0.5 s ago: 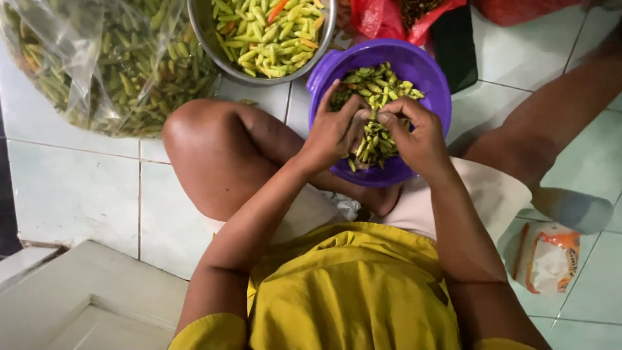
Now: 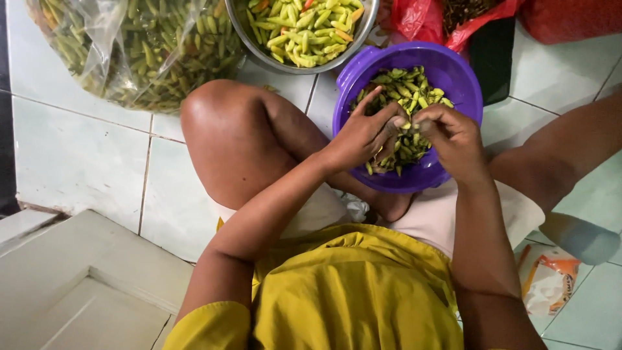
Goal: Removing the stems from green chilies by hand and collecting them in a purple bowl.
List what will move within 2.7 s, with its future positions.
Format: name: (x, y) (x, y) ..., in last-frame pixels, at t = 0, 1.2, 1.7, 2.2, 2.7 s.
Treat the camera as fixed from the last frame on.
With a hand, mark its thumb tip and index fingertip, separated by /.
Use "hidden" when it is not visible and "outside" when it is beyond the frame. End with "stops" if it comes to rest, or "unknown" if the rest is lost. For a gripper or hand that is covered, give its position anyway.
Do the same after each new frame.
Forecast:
small green chili: (406, 125) (382, 108) hidden hidden hidden
green chili stem: (416, 125) outside hidden hidden hidden
left hand: (398, 119)/(403, 123) (377, 112)/(380, 109) (331, 51)/(338, 33) (330, 63)/(318, 28) (344, 82)/(350, 46)
right hand: (421, 120)/(415, 124) (418, 8)/outside (426, 146)/(423, 131) (399, 143)/(400, 132) (436, 106)/(435, 93)

